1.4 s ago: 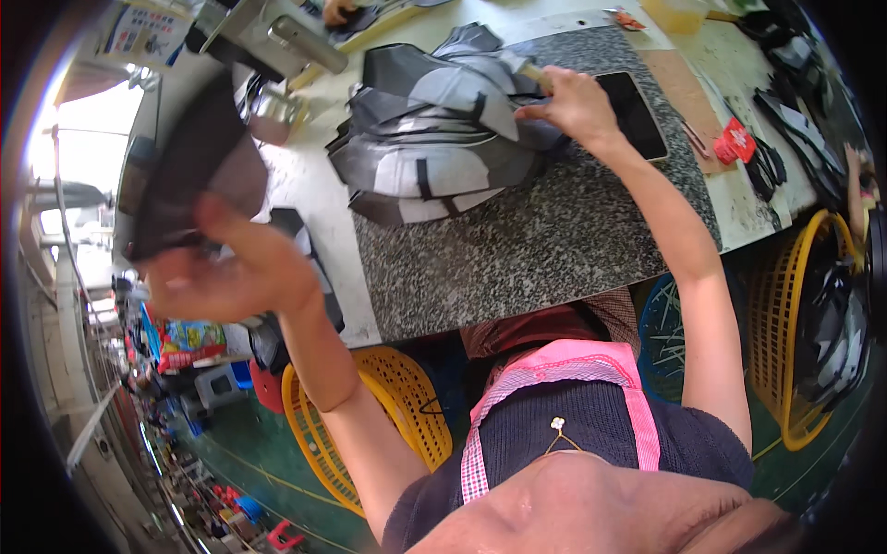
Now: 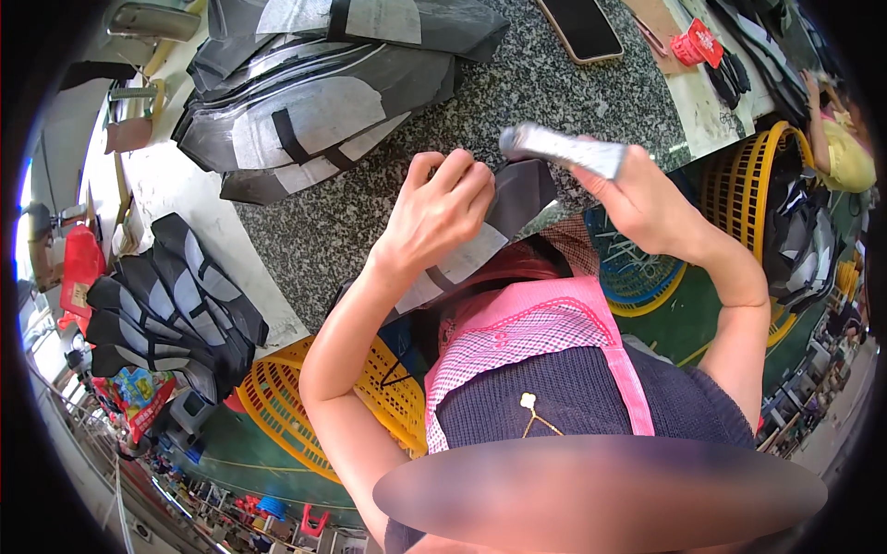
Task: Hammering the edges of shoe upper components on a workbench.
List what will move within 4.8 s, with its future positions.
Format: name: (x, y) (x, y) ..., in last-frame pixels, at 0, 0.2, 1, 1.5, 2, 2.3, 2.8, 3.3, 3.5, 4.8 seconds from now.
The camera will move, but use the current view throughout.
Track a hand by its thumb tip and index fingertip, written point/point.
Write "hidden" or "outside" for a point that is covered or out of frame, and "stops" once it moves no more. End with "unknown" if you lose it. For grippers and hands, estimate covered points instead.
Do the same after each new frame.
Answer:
metal hammer with wooden handle: (561, 150) (547, 180) (552, 173) (528, 216) (533, 200) (559, 161) (549, 188) (540, 181) (521, 231) (542, 191)
black and grey shoe upper piece: (464, 249) (457, 259) (464, 263) (459, 291) (464, 285) (496, 235) (500, 235) (493, 249) (490, 257) (496, 214)
left hand: (476, 200)/(487, 180) (480, 197)/(474, 187) (479, 219)/(480, 208) (468, 240)/(467, 224) (464, 256)/(475, 233) (493, 187)/(493, 173) (477, 222)/(487, 197) (470, 236)/(468, 225) (463, 245)/(461, 235) (466, 245)/(467, 224)
right hand: (571, 174)/(576, 177) (561, 190)/(564, 188) (559, 197)/(559, 185) (555, 222)/(554, 209) (560, 213)/(559, 200) (570, 179)/(569, 168) (572, 200)/(563, 176) (555, 201)/(556, 190) (545, 230)/(546, 217) (545, 219)/(549, 205)

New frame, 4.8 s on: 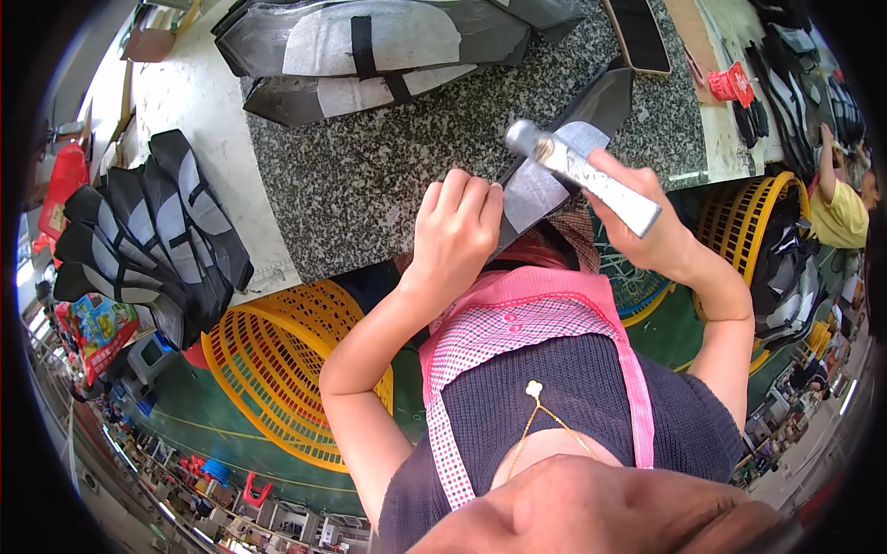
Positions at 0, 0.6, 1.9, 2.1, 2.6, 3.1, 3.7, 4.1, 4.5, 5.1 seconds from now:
metal hammer with wooden handle: (582, 173) (546, 180) (516, 227) (523, 212) (497, 210) (653, 74) outside outside (627, 19) (604, 182)
black and grey shoe upper piece: (552, 177) (552, 177) (536, 185) (535, 181) (540, 174) (410, 199) (171, 205) stops
black and grey shoe upper piece: outside outside outside outside outside outside outside outside (467, 273) (476, 237)
left hand: (490, 213)/(496, 192) (473, 228)/(476, 207) (457, 239)/(449, 237) (457, 243)/(454, 236) (507, 261)/(506, 232) (347, 251)/(345, 225) (421, 18)/outside outside (507, 231)/(508, 204) (526, 175)/(527, 162)
right hand: (580, 200)/(586, 188) (563, 212)/(567, 203) (542, 236)/(535, 219) (536, 234)/(532, 215) (516, 225)/(524, 212) (670, 127)/(631, 140) (621, 12)/(602, 40) outside/(562, 14) (640, 60)/(593, 69) (613, 201)/(600, 191)

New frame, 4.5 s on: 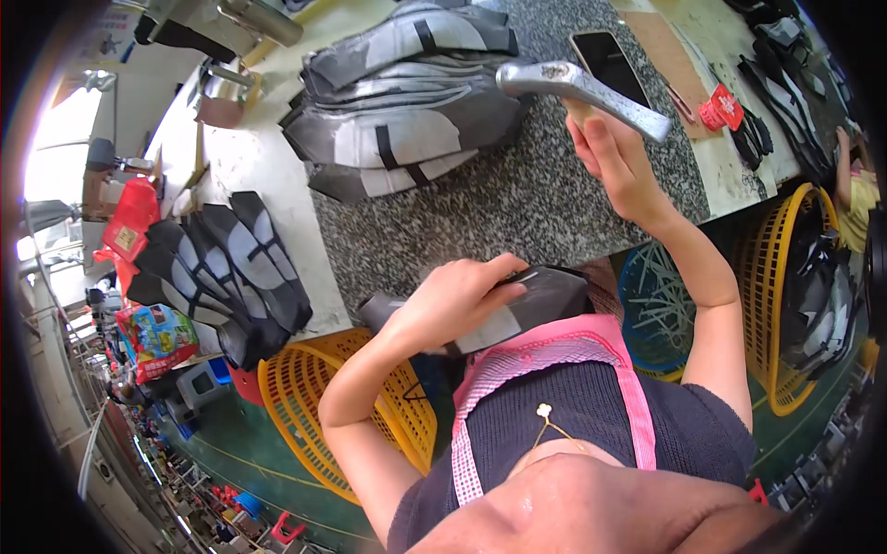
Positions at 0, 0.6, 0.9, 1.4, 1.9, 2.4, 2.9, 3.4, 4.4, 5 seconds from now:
metal hammer with wooden handle: (579, 87) (602, 236) (611, 215) (583, 237) (578, 243) (564, 259) (598, 215) (596, 200) (581, 261) (598, 191)
black and grey shoe upper piece: (478, 319) (493, 292) (494, 293) (489, 295) (503, 293) (493, 309) (518, 303) (546, 281) (552, 280) (564, 243)
left hand: (512, 284)/(514, 262) (535, 237)/(536, 226) (532, 242)/(538, 234) (525, 246)/(523, 237) (525, 254)/(527, 248) (509, 273)/(512, 266) (522, 269)/(527, 259) (534, 257)/(534, 249) (528, 273)/(532, 262) (535, 245)/(532, 234)
right hand: (590, 123)/(566, 138) (609, 251)/(601, 244) (610, 233)/(605, 229) (589, 251)/(597, 249) (585, 257)/(595, 250) (580, 263)/(587, 257) (606, 238)/(608, 231) (606, 217)/(603, 208) (602, 264)/(601, 251) (605, 207)/(604, 204)

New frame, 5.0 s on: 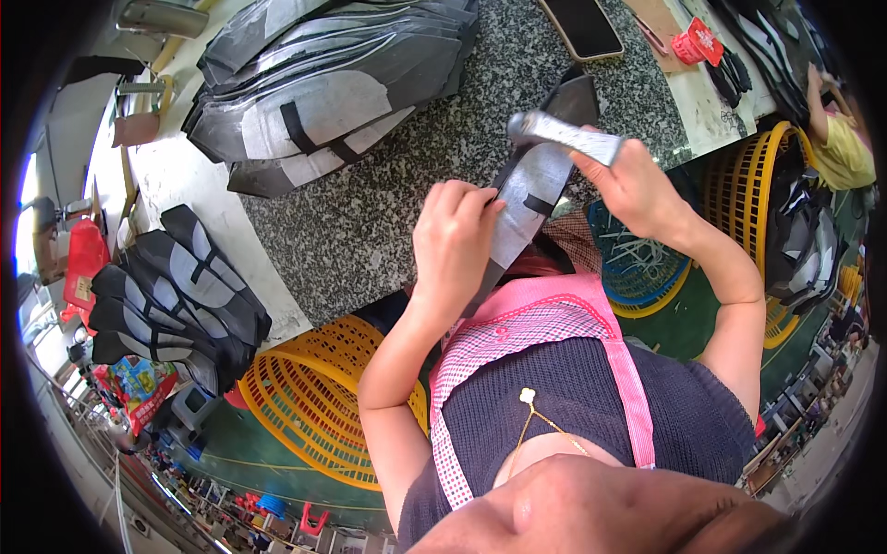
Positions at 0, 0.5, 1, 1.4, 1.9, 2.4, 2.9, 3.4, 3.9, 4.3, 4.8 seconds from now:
metal hammer with wooden handle: (565, 136) (565, 174) (527, 223) (530, 195) (532, 183) (516, 219) (504, 227) (511, 227) (480, 223) (520, 142) (579, 39)
black and grey shoe upper piece: (531, 199) (526, 211) (527, 204) (531, 182) (521, 192) (515, 194) (505, 195) (503, 198) (503, 192) (479, 231) (193, 280)
left hand: (498, 204)/(492, 192) (490, 229)/(490, 218) (481, 243)/(488, 223) (475, 212)/(476, 198) (465, 235)/(465, 217) (454, 246)/(455, 230) (449, 251)/(433, 244) (452, 259)/(444, 249) (499, 270)/(484, 248) (481, 259)/(483, 226) (238, 297)/(216, 286)
right hand: (578, 155)/(573, 150) (568, 193)/(571, 181) (555, 223)/(564, 208) (552, 201)/(560, 189) (544, 206)/(555, 196) (538, 234)/(536, 218) (530, 239)/(526, 225) (526, 241)/(517, 225) (502, 239)/(507, 223) (541, 172)/(530, 187) (588, 66)/(570, 99)

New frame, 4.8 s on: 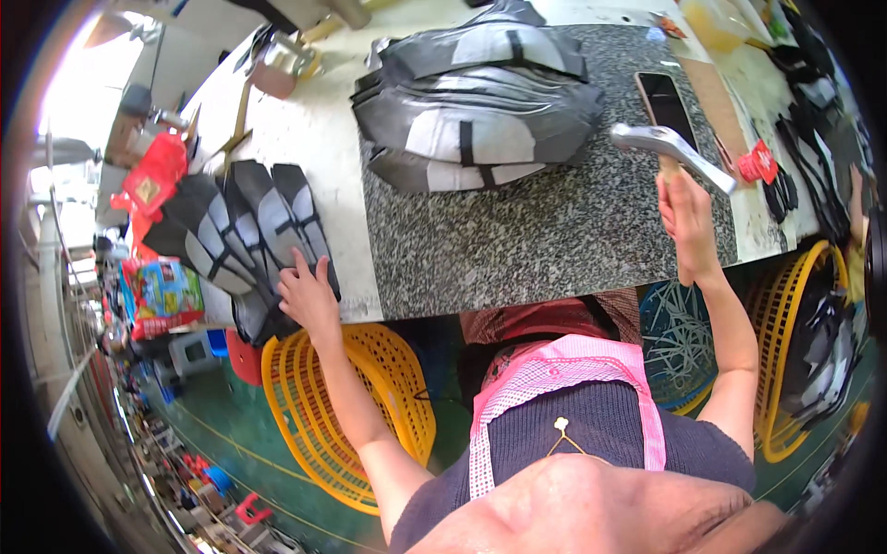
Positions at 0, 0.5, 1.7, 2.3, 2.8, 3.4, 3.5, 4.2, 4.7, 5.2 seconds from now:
metal hammer with wooden handle: (672, 150) (554, 95) (647, 248) (642, 271) (650, 234) (634, 256) (649, 247) (631, 256) (639, 244) (645, 258)
black and grey shoe upper piece: (468, 138) (488, 139) (566, 300) (550, 305) (552, 308) (570, 307) (573, 306) (566, 320) (583, 294) (586, 296)
left hand: (313, 269)/(297, 250) (518, 137)/(508, 107) (571, 273)/(580, 251) (591, 243)/(596, 235) (580, 262)/(593, 246) (580, 272)/(588, 257) (578, 276)/(587, 257) (566, 290)/(572, 278) (592, 251)/(596, 244) (572, 274)/(584, 258)
right hand: (675, 171)/(656, 195) (560, 111)/(555, 116) (653, 260)/(649, 261) (647, 284)/(644, 282) (652, 255)/(656, 259) (649, 270)/(650, 264) (650, 264)/(654, 258) (638, 276)/(642, 267) (642, 256)/(644, 248) (646, 268)/(652, 262)

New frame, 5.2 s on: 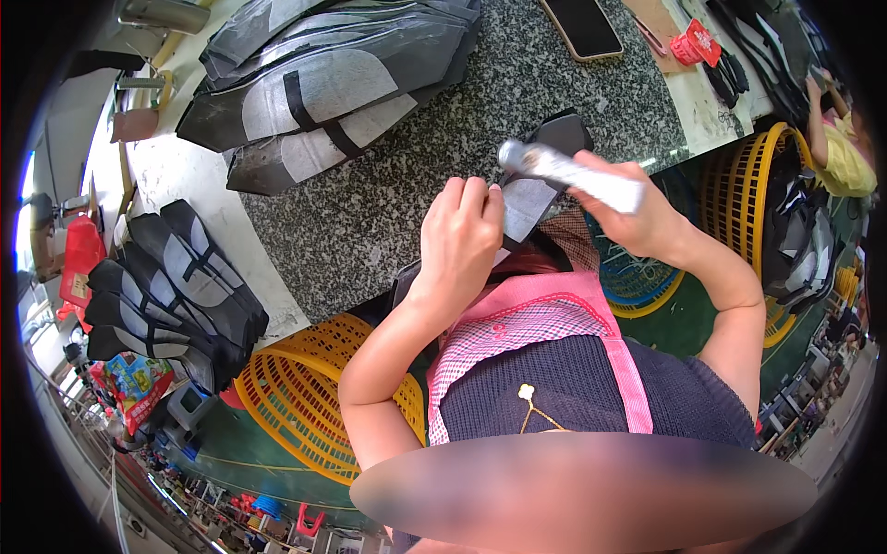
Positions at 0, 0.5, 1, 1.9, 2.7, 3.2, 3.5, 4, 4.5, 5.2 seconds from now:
metal hammer with wooden handle: (571, 175) (551, 175) (544, 201) (548, 152) (526, 168) (530, 211) (535, 201) (509, 244) (515, 201) (504, 219)
black and grey shoe upper piece: (513, 233) (501, 240) (502, 242) (527, 178) (525, 184) (524, 186) (525, 189) (525, 186) (528, 181) (526, 178)
left hand: (488, 212)/(497, 190) (478, 230)/(478, 217) (478, 239)/(479, 220) (487, 189)/(480, 184) (481, 211)/(476, 207) (470, 237)/(471, 226) (464, 259)/(462, 235) (453, 268)/(453, 241) (452, 249)/(450, 235) (452, 253)/(443, 246)
right hand: (574, 187)/(581, 177) (560, 200)/(564, 191) (551, 223)/(551, 207) (551, 168)/(563, 171) (542, 192)/(553, 178) (543, 223)/(547, 205) (544, 227)/(543, 208) (536, 243)/(535, 223) (528, 219)/(532, 210) (521, 239)/(516, 221)

